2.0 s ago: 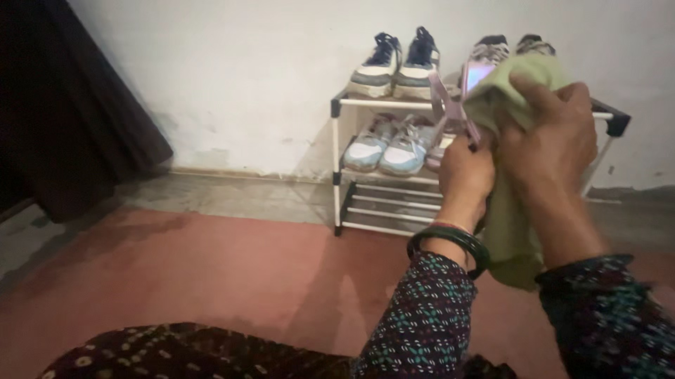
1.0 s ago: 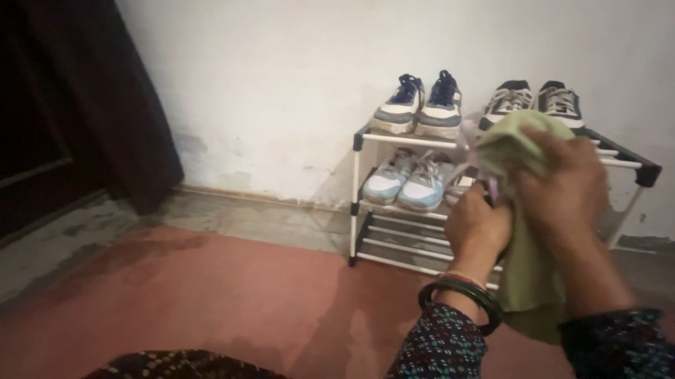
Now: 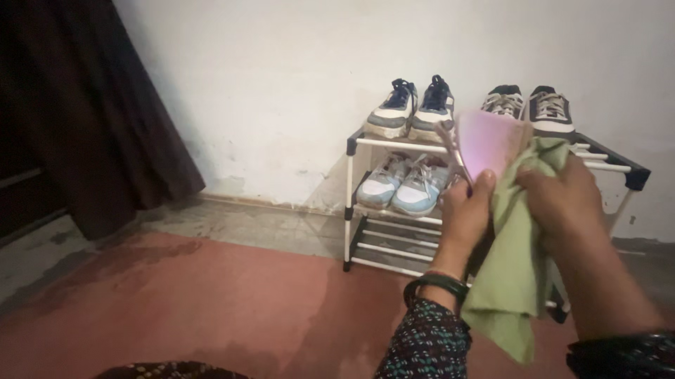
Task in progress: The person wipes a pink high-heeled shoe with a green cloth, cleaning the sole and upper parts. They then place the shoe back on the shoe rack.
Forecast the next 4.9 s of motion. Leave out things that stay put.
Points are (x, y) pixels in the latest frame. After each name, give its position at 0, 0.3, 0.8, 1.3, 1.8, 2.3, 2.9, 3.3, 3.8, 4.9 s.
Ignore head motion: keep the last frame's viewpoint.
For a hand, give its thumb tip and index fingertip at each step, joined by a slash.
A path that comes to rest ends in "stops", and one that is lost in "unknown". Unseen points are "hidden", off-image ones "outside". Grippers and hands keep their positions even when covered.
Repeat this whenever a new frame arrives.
pink high-heeled shoe: (491, 158) (475, 162) (487, 166) (478, 169) (494, 172) (496, 174) (492, 174) (478, 172) (467, 157) (498, 158)
green cloth: (517, 242) (509, 249) (518, 248) (512, 211) (526, 226) (533, 219) (529, 230) (552, 248) (504, 251) (515, 231)
left hand: (489, 175)/(487, 186) (474, 181)/(484, 188) (484, 186)/(492, 189) (501, 202)/(496, 195) (508, 193)/(508, 193) (511, 197)/(515, 198) (506, 198)/(503, 195) (499, 174)/(492, 164) (476, 168)/(476, 165) (510, 173)/(518, 179)
right hand: (524, 171)/(535, 158) (510, 174)/(544, 167) (527, 172)/(555, 166) (526, 145)/(563, 121) (557, 155)/(584, 142) (555, 144)/(589, 120) (541, 152)/(572, 129) (544, 165)/(547, 147) (503, 172)/(533, 160) (549, 161)/(567, 151)

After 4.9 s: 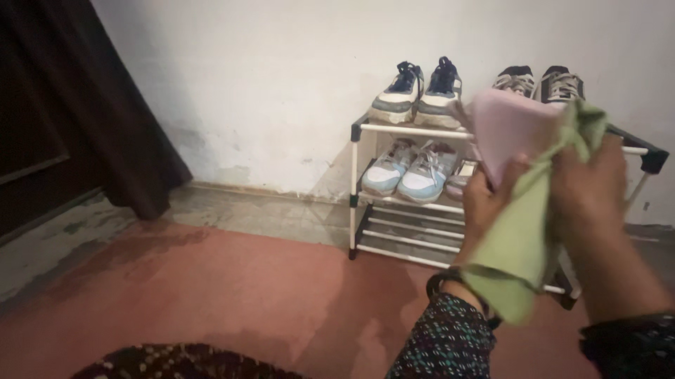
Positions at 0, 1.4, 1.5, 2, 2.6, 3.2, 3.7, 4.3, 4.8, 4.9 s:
pink high-heeled shoe: (508, 139) (461, 150) (469, 148) (466, 163) (445, 154) (441, 147) (444, 144) (464, 157) (466, 153) (473, 157)
green cloth: (525, 216) (522, 214) (531, 215) (542, 224) (509, 206) (499, 208) (503, 199) (535, 217) (532, 228) (534, 234)
left hand: (521, 154)/(529, 161) (436, 137)/(451, 137) (452, 138)/(470, 142) (473, 154)/(481, 155) (483, 163)/(483, 158) (478, 163)/(485, 152) (482, 166)/(495, 156) (473, 154)/(480, 152) (465, 149)/(480, 151) (461, 148)/(480, 150)
right hand: (563, 142)/(582, 131) (539, 182)/(561, 176) (547, 173)/(570, 167) (557, 172)/(590, 151) (512, 172)/(526, 137) (502, 175)/(513, 138) (502, 177)/(518, 139) (543, 186)/(571, 162) (553, 193)/(574, 169) (558, 197)/(582, 173)

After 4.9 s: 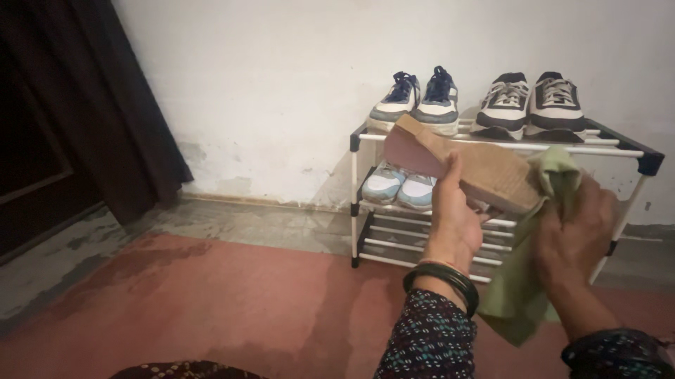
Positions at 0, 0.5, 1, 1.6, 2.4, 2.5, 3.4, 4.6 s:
pink high-heeled shoe: (464, 163) (446, 140) (444, 139) (433, 146) (431, 132) (428, 137) (470, 133) (550, 132)
green cloth: (527, 237) (506, 196) (503, 203) (489, 197) (492, 173) (487, 188) (517, 252) (522, 261)
left hand: (452, 155)/(471, 156) (483, 152)/(489, 143) (485, 159)/(486, 145) (473, 162)/(475, 147) (457, 146)/(429, 172) (465, 149)/(438, 173) (461, 164)/(488, 162) (523, 172)/(497, 164)
right hand: (549, 200)/(571, 176) (520, 177)/(525, 152) (508, 175)/(516, 143) (492, 186)/(502, 150) (489, 181)/(507, 154) (491, 198)/(504, 174) (486, 183)/(506, 166) (526, 178)/(546, 181)

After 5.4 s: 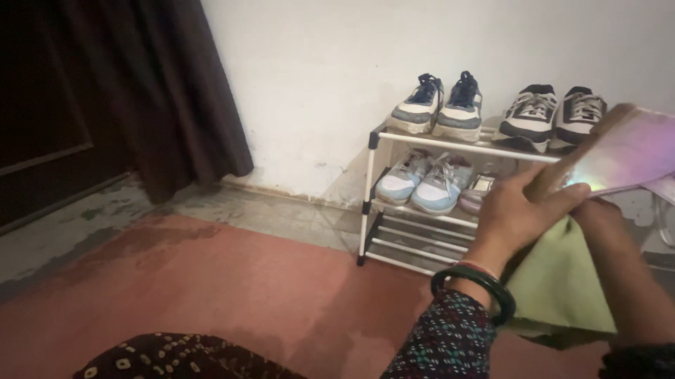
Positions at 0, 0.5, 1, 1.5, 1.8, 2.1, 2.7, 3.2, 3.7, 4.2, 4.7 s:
pink high-heeled shoe: (601, 163) (529, 137) (534, 176) (556, 149) (571, 159) (602, 162) (552, 155) (534, 178) (575, 154) (531, 209) (543, 205)
green cloth: (557, 282) (539, 276) (640, 261) (550, 242) (561, 249) (560, 250) (555, 256) (566, 265) (546, 243) (570, 251) (584, 251)
left hand: (577, 193)/(548, 173) (520, 166)/(497, 174) (559, 202)/(505, 199) (534, 212)/(495, 193) (539, 220)/(520, 210) (543, 226)/(524, 208) (528, 218)/(512, 212) (521, 238)/(496, 213) (543, 214)/(508, 202) (548, 238)/(514, 216) (545, 257)/(507, 210)
right hand: (551, 185)/(547, 188) (532, 190)/(524, 188) (561, 212)/(560, 192) (528, 191)/(543, 161) (504, 211)/(506, 179) (527, 194)/(538, 163) (521, 201)/(527, 169) (524, 226)/(515, 207) (536, 196)/(549, 155) (569, 187)/(604, 150) (606, 175)/(648, 156)

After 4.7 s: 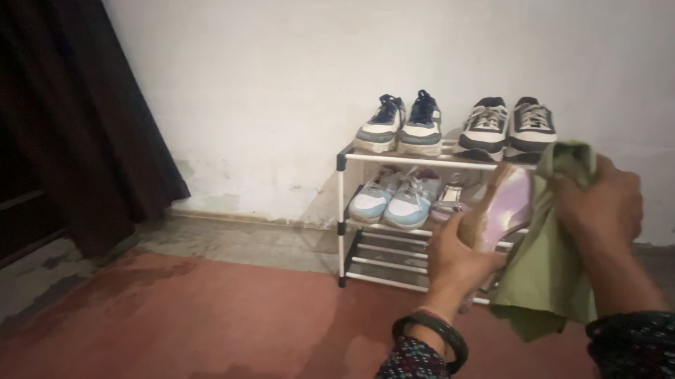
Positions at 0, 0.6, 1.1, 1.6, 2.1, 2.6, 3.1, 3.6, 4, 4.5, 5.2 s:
pink high-heeled shoe: (500, 211) (492, 204) (473, 218) (482, 216) (487, 218) (469, 215) (470, 202) (476, 161) (429, 162) (433, 174) (397, 182)
green cloth: (543, 251) (534, 239) (509, 227) (503, 207) (524, 222) (497, 210) (519, 238) (519, 269) (498, 264) (526, 229) (477, 250)
left hand: (506, 261)/(469, 217) (496, 253)/(457, 208) (488, 222)/(463, 214) (502, 243)/(461, 214) (511, 256)/(460, 208) (500, 235)/(461, 209) (487, 221)/(466, 209) (463, 210)/(469, 194) (413, 188)/(444, 177) (441, 189)/(446, 188) (439, 184)/(422, 193)
right hand: (554, 177)/(588, 156) (546, 167)/(571, 146) (492, 195)/(494, 154) (491, 175)/(510, 149) (512, 162)/(535, 137) (474, 176)/(493, 140) (497, 183)/(509, 148) (477, 208)/(471, 186) (454, 232)/(437, 192) (516, 212)/(500, 201) (467, 213)/(467, 176)

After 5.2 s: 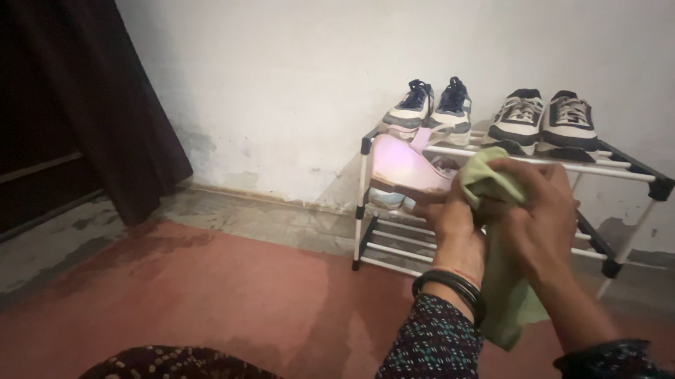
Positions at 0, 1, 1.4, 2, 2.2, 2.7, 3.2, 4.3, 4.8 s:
pink high-heeled shoe: (420, 171) (442, 156) (426, 148) (448, 162) (437, 160) (477, 156) (485, 154) (473, 141) (492, 189)
green cloth: (501, 242) (515, 249) (491, 238) (501, 257) (500, 223) (524, 240) (519, 237) (498, 250) (577, 241)
left hand: (464, 174)/(444, 184) (481, 156)/(428, 157) (472, 176)/(424, 167) (456, 175)/(451, 164) (468, 168)/(439, 170) (493, 173)/(484, 161) (495, 181)/(482, 167) (498, 184)/(492, 188) (512, 214)/(507, 209)
right hand: (494, 204)/(497, 166) (544, 203)/(540, 192) (493, 194)/(507, 162) (515, 205)/(527, 190) (503, 207)/(523, 184) (532, 172)/(547, 148) (537, 166)/(554, 140) (508, 178)/(533, 148) (532, 192)/(525, 164)

